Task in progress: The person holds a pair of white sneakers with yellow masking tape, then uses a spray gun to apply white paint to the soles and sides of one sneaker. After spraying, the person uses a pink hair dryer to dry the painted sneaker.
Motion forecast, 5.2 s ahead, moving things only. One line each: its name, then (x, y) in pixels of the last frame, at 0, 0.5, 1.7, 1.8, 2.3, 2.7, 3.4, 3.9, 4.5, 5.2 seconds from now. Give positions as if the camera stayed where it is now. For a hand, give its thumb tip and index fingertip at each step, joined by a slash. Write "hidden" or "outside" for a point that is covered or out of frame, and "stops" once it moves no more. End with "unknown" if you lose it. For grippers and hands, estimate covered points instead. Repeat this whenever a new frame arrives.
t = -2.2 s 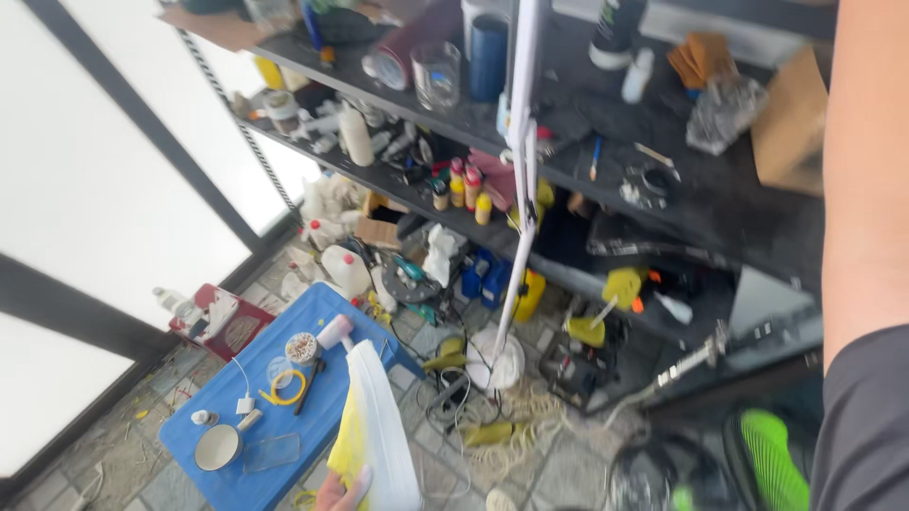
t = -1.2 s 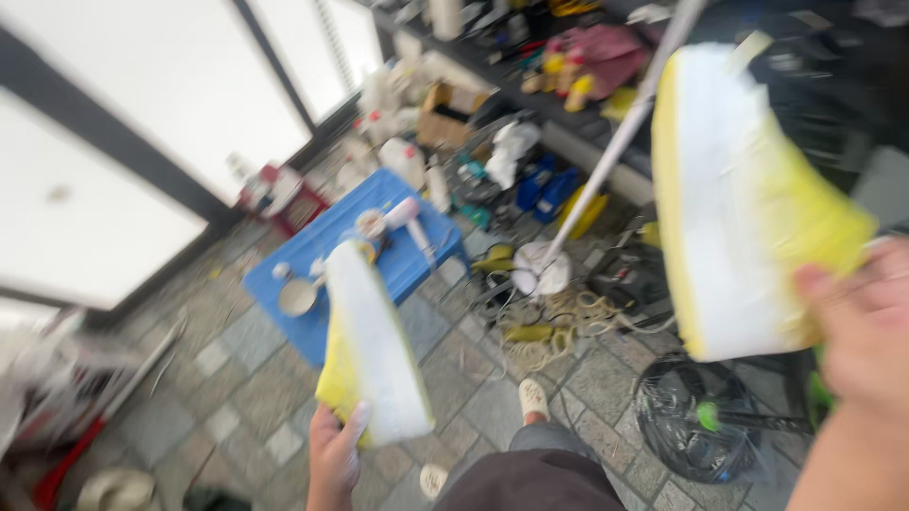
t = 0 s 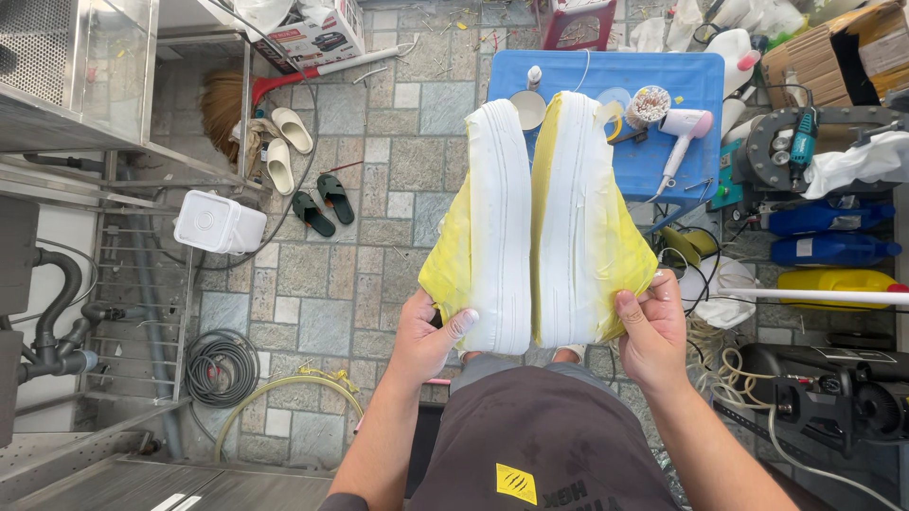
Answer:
white sneaker with yellow masking tape: (588, 227) (582, 232) (584, 235) (583, 235) (580, 243) (576, 243) (577, 250) (582, 248) (594, 246) (591, 243)
right hand: (627, 296)/(634, 281) (623, 302)/(632, 286) (621, 309)/(633, 293) (620, 310)/(632, 295) (613, 318)/(627, 302) (610, 323)/(624, 306) (608, 328)/(627, 312) (617, 321)/(634, 305) (631, 320)/(645, 300) (630, 322)/(646, 303)

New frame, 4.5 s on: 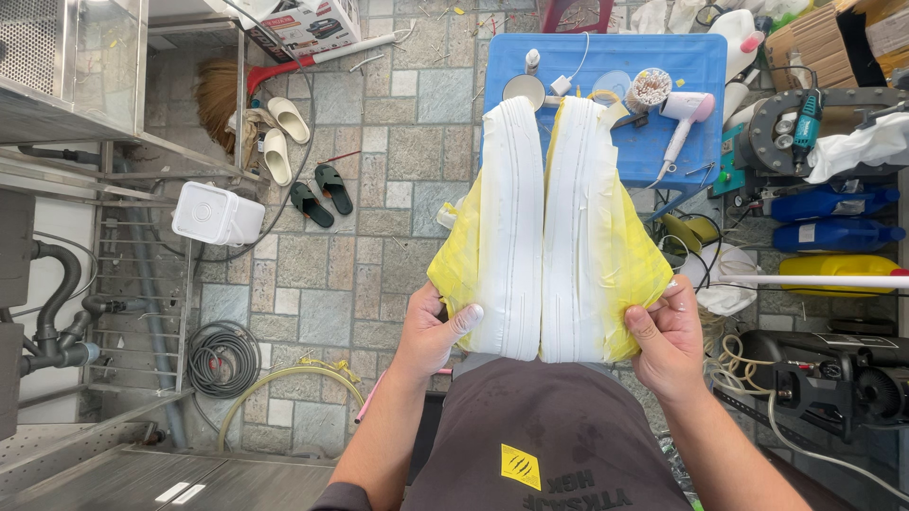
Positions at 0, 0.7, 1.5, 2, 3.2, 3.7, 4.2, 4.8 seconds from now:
white sneaker with yellow masking tape: (497, 234) (497, 232) (497, 231) (500, 230) (493, 216) (483, 207) (477, 208) (486, 208)
white sneaker with yellow masking tape: (595, 236) (592, 233) (592, 232) (595, 232) (590, 215) (580, 215) (580, 244) (578, 250)
left hand: (479, 311)/(479, 273) (473, 307)/(476, 275) (474, 306)/(477, 276) (479, 311)/(479, 276) (481, 294)/(478, 267) (466, 285)/(465, 254) (508, 270)/(474, 230) (528, 283)/(492, 238)
right hand: (633, 311)/(648, 290) (632, 313)/(648, 293) (632, 312)/(647, 291) (634, 311)/(650, 288) (636, 280)/(647, 257) (618, 278)/(630, 260) (611, 325)/(627, 305) (611, 339)/(628, 318)

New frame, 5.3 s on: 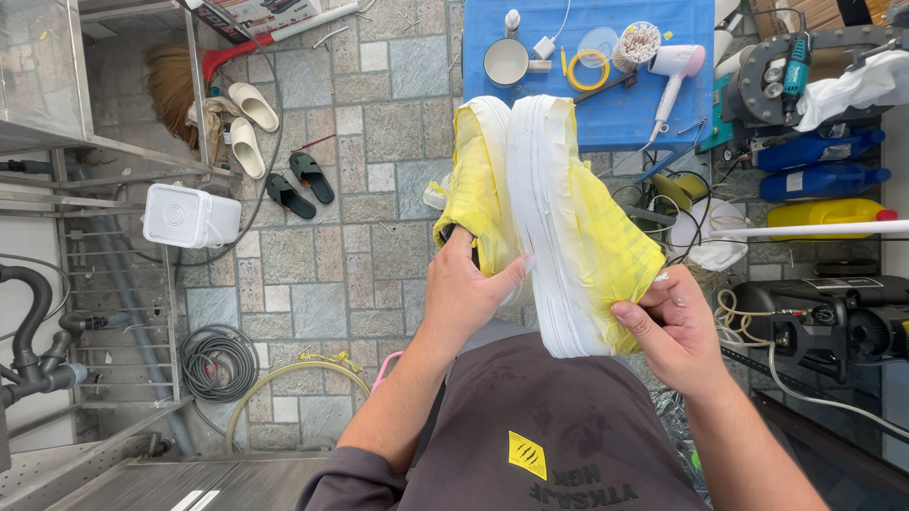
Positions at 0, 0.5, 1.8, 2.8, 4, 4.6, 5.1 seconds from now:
white sneaker with yellow masking tape: (480, 185) (480, 187) (476, 181) (479, 186) (457, 145) (465, 181) (469, 154)
white sneaker with yellow masking tape: (575, 230) (575, 237) (575, 246) (578, 237) outside (676, 7) (685, 26)
left hand: (529, 261)/(494, 216) (528, 261)/(490, 217) (533, 259)/(494, 218) (534, 260)/(492, 216) (455, 179)/(448, 169) (475, 203)/(460, 200) (493, 183)/(479, 178)
right hand: (625, 312)/(641, 290) (631, 319)/(650, 295) (624, 318)/(642, 300) (625, 317)/(643, 300) (763, 47)/(770, 23) (687, 28)/(683, 9) (678, 38)/(675, 27)

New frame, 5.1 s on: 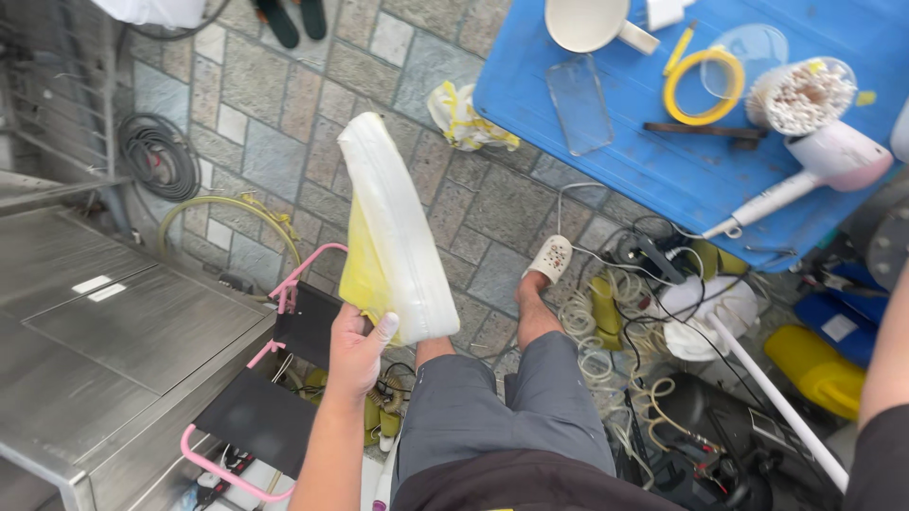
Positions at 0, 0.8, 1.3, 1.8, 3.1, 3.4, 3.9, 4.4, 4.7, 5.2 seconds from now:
white sneaker with yellow masking tape: (391, 234) (306, 390) outside outside (108, 460) outside outside outside outside outside
metal spray gun: hidden hidden (673, 200) (569, 241) outside outside outside outside outside outside
left hand: (395, 315)/(386, 283) (320, 438)/(303, 386) outside outside (69, 491)/(100, 454) outside outside outside outside outside
right hand: (872, 142)/(885, 120) (683, 321)/(691, 307) (617, 313)/(640, 304) (507, 251)/(527, 241) outside outside outside outside outside outside

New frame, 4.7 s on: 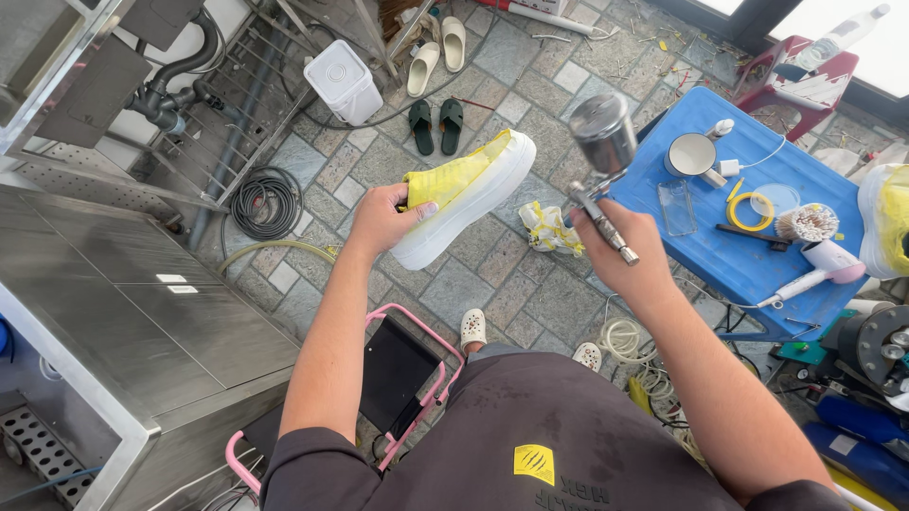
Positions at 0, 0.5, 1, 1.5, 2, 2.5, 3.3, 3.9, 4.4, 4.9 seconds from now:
metal spray gun: (599, 182) (563, 229) (606, 197) (571, 208) (538, 243) (558, 222) (532, 246) (585, 199) (535, 238) (542, 231)
left hand: (434, 208)/(428, 200) (429, 205)/(425, 194) (431, 206)/(426, 198) (437, 200)/(433, 193) (437, 194)/(434, 188) (438, 191)/(436, 185) (441, 190)/(438, 186) (443, 191)/(440, 188) (445, 187)/(440, 186) (450, 186)/(444, 188)
right hand: (575, 215)/(584, 224) (545, 265)/(562, 287) (579, 229)/(590, 242) (554, 239)/(563, 249) (522, 284)/(542, 305) (541, 255)/(557, 263) (528, 288)/(538, 305) (562, 230)/(573, 243) (524, 282)/(538, 300) (528, 272)/(541, 287)

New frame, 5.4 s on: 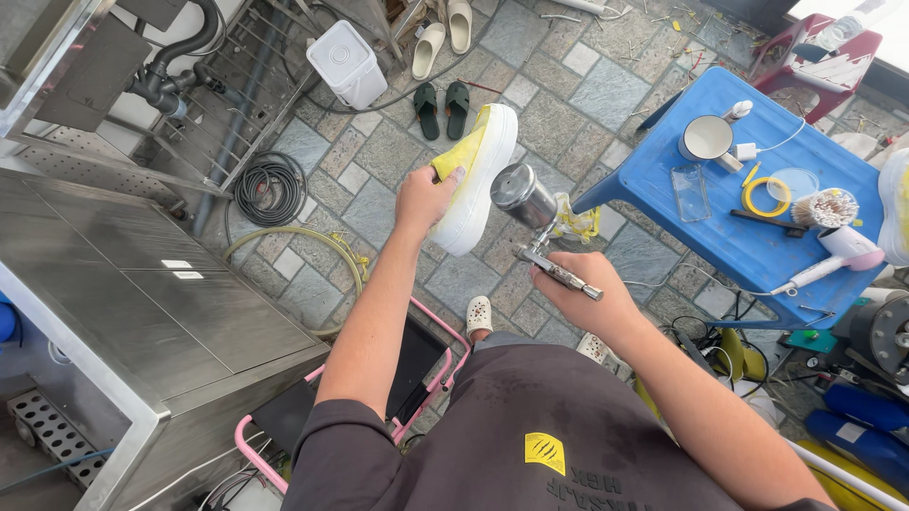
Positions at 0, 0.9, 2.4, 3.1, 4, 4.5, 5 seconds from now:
white sneaker with yellow masking tape: (473, 176) (459, 258) (508, 178) (500, 178) (499, 192) (492, 219) (494, 283)
metal spray gun: (540, 236) (609, 275) (606, 233) (592, 246) (595, 225) (615, 253) (580, 245)
left hand: (460, 172)/(447, 180) (454, 277)/(449, 247) (502, 237)/(497, 184) (482, 244)/(485, 193) (477, 254)/(483, 200) (485, 205)/(495, 183) (554, 240)/(535, 197)
right hand: (532, 274)/(544, 281) (585, 306)/(599, 313) (596, 274)/(600, 281) (581, 292)/(594, 303) (579, 261)/(591, 277) (582, 283)/(596, 285) (587, 279)/(594, 262)

